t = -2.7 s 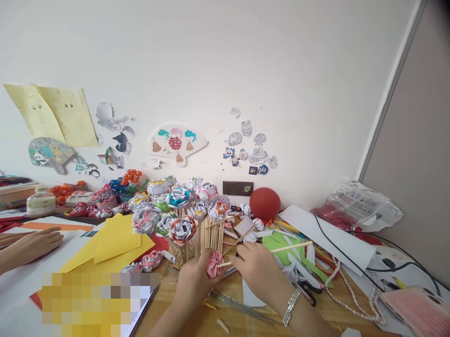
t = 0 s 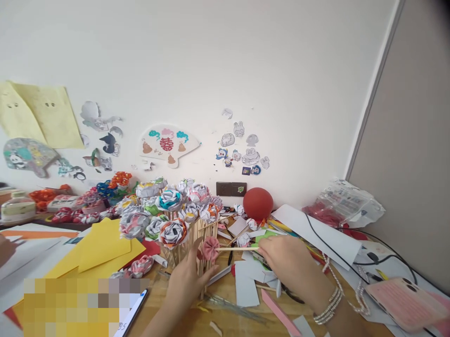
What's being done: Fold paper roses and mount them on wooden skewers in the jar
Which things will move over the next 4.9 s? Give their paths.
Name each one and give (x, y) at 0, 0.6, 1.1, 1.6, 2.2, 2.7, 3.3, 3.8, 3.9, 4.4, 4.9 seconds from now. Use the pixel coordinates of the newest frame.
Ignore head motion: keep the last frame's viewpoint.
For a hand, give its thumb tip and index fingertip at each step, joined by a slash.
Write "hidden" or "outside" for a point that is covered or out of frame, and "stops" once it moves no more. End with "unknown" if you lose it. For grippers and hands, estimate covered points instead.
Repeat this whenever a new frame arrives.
pink paper rose: (210, 248) (201, 269) (130, 232) hidden (80, 89) (146, 161) (156, 174) (164, 185) stops
wooden skewer: (246, 249) (255, 259) (227, 296) (78, 138) (139, 156) hidden hidden hidden hidden hidden hidden
white patterned paper rose: (243, 241) (243, 241) (243, 241) (243, 241) (243, 241) (243, 241) (243, 241) (243, 241) (243, 241) (242, 239) (249, 220)
left hand: (211, 262)/(200, 240) (208, 296)/(210, 249) unknown
right hand: (265, 246)/(270, 260) (280, 250)/(287, 266) (250, 278)/(246, 286) (268, 244)/(253, 234) (268, 257)/(253, 249) (266, 264)/(251, 253) (266, 269)/(253, 265) (267, 241)/(257, 233) (261, 239)/(252, 226) (242, 244)/(240, 235) (257, 216)/(250, 220)

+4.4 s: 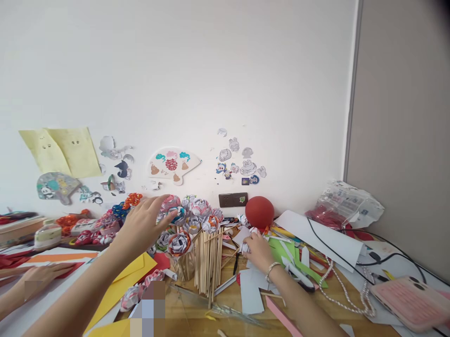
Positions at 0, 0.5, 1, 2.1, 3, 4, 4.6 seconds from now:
white patterned paper rose: (245, 248) (246, 228) (192, 252) (175, 222) (163, 229) (163, 223) (152, 221)
wooden skewer: hidden hidden hidden hidden (236, 220) (238, 225) (244, 254)
left hand: (176, 212)/(169, 197) (193, 227)/(190, 212) (193, 258)/(192, 236) (173, 224)/(173, 215) (160, 225)/(162, 218) (151, 225)/(158, 208) (135, 226)/(143, 209)
right hand: (246, 252)/(243, 244) (253, 224)/(248, 229) (216, 246)/(209, 244) (190, 228)/(185, 229) (273, 209)/(278, 208) (275, 223)/(286, 219) (275, 265)/(300, 276)

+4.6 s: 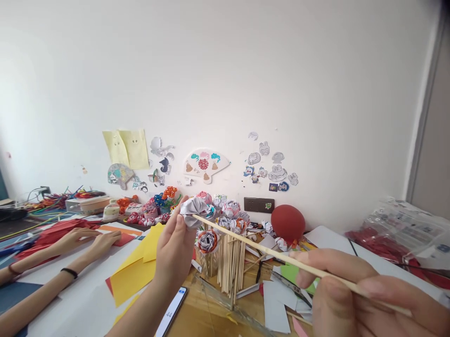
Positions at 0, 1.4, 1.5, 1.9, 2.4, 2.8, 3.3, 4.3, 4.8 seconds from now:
white patterned paper rose: (193, 211) (204, 210) (202, 209) (194, 193) (143, 170) (174, 193) (209, 215) (208, 217) (210, 219)
wooden skewer: (288, 259) hidden hidden (232, 216) (204, 208) (200, 215) hidden hidden hidden
left hand: (181, 213)/(186, 199) (199, 220)/(203, 206) (195, 213)/(198, 198) (200, 198)/(194, 181) (169, 178)/(147, 151) (187, 201)/(186, 180) (209, 220)/(227, 213) (213, 232)/(221, 216) (215, 243)/(218, 212)

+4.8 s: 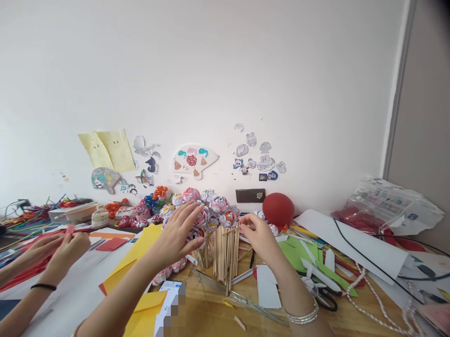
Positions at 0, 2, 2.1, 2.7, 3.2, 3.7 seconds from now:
white and pink paper rose: (179, 265) (213, 274) (215, 273) (218, 269) (215, 263) (216, 261)
wooden skewer: hidden hidden hidden (228, 235) (254, 226) (264, 257)
left hand: (203, 237)/(204, 207) (216, 273)/(214, 267) (217, 270)/(216, 266) (211, 257)/(217, 263) (208, 257)/(220, 257) (209, 260)/(217, 254)
right hand: (242, 225)/(239, 226) (244, 258)/(242, 261) (243, 260)/(238, 260) (229, 237)/(229, 231) (233, 242)/(228, 244) (237, 259)/(231, 256)

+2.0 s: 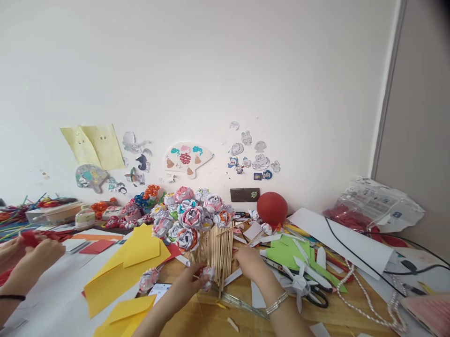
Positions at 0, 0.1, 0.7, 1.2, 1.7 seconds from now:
white and pink paper rose: (206, 275) (208, 274) (212, 271) (211, 264) (212, 263)
wooden skewer: hidden hidden (222, 235) (248, 226) (259, 257)
left hand: (209, 274)/(208, 268) (210, 271)/(209, 267) (204, 258)/(211, 264) (201, 257)/(213, 257) (202, 261)/(210, 255)
right hand: (238, 258)/(236, 261) (237, 260)/(232, 260) (223, 237)/(223, 231) (227, 242)/(221, 244) (231, 259)/(225, 257)

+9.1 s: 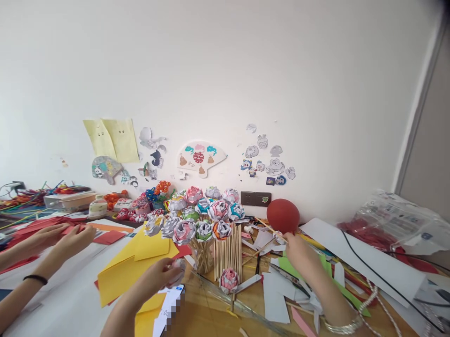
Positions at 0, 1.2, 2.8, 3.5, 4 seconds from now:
white and pink paper rose: (176, 271) (214, 256) (227, 257) (227, 261) (226, 261)
wooden skewer: (276, 232) (260, 266) (268, 269) (264, 269) (267, 273)
left hand: (181, 266)/(177, 271) (205, 256)/(213, 249) (224, 260)/(230, 254) (232, 261)/(231, 270) (233, 262)/(230, 265)
right hand: (289, 243)/(282, 243) (290, 266)/(302, 288) (308, 284)/(309, 302) (299, 273)/(312, 295) (313, 289)/(312, 297)

